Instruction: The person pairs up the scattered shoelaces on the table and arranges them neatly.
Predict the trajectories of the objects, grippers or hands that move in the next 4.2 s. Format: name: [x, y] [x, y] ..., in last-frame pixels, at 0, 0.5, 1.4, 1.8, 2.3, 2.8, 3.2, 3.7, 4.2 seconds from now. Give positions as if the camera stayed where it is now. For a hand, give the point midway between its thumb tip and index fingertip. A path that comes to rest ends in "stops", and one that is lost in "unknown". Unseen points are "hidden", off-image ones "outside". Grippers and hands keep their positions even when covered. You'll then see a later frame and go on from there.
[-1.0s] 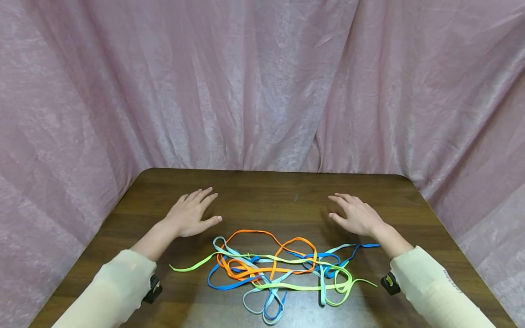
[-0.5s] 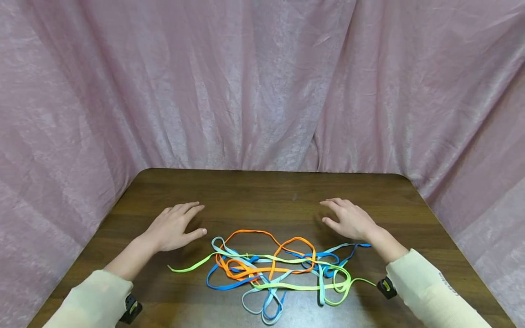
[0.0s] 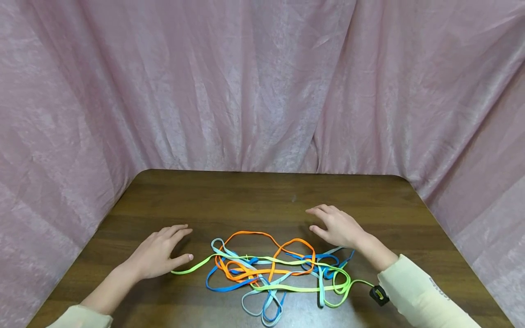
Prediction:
neon green shoelace: [276, 261] [276, 261] [274, 259] [275, 260] [273, 261] [271, 255] [266, 244] [263, 237] [262, 229]
left hand: [191, 242] [186, 263] [179, 270] [178, 265] [174, 249] [171, 244] [169, 240] [163, 236] [161, 230]
right hand: [306, 219] [291, 229] [276, 253] [275, 262] [280, 265] [282, 257] [288, 246] [302, 239] [320, 230]

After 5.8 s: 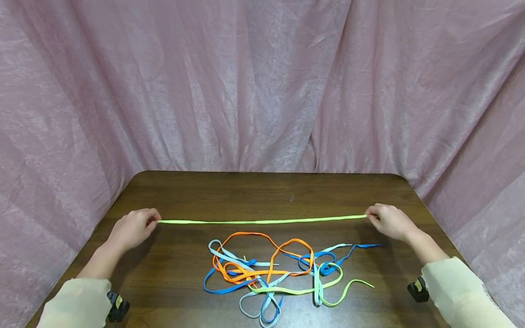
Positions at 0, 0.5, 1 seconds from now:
neon green shoelace: [263, 221] [268, 212] [272, 203]
left hand: [156, 221] [162, 212] [166, 204]
right hand: [364, 217] [370, 208] [371, 199]

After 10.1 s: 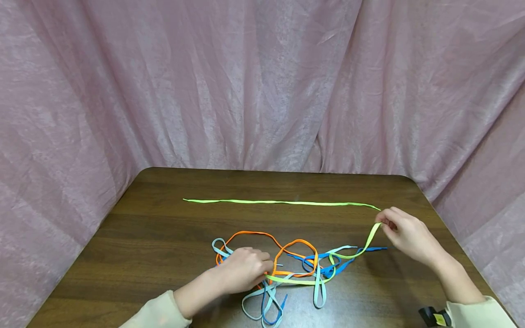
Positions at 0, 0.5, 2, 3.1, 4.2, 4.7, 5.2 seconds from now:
neon green shoelace: [302, 282] [288, 274] [290, 272] [289, 265] [291, 266] [292, 259] [286, 248]
left hand: [263, 273] [242, 260] [278, 258] [330, 262] [309, 266] [294, 256] [280, 250]

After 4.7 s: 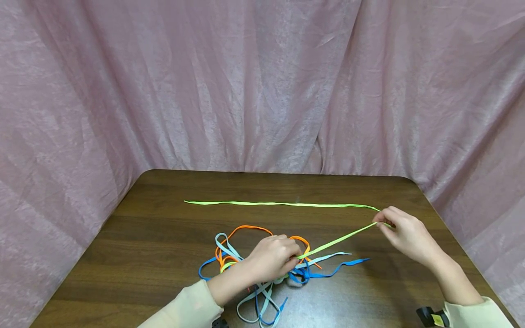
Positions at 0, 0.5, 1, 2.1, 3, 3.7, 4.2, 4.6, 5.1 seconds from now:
neon green shoelace: [292, 261] [287, 250] [289, 240] [297, 229] [295, 223] [286, 223] [285, 223] [283, 216] [282, 205]
left hand: [294, 258] [280, 252] [263, 246] [231, 236] [201, 224] [182, 220] [179, 219] [178, 211] [180, 202]
right hand: [374, 224] [380, 223] [383, 220] [394, 220] [396, 222] [390, 224] [389, 225] [386, 219] [383, 209]

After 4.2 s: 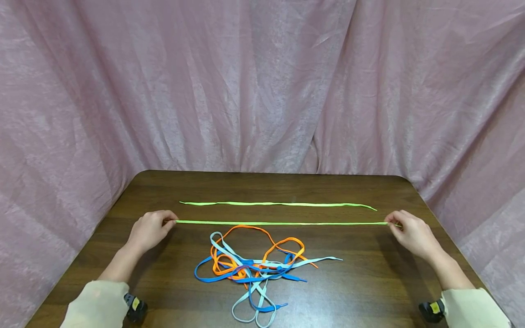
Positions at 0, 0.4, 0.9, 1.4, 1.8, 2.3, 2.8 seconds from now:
neon green shoelace: [281, 223] [280, 216] [279, 205] [279, 202] [278, 203] stops
left hand: [174, 221] [173, 212] [176, 203] [178, 199] [179, 201] [181, 204] [183, 202]
right hand: [385, 224] [381, 218] [379, 208] [376, 203] [373, 202] [372, 208] [369, 210]

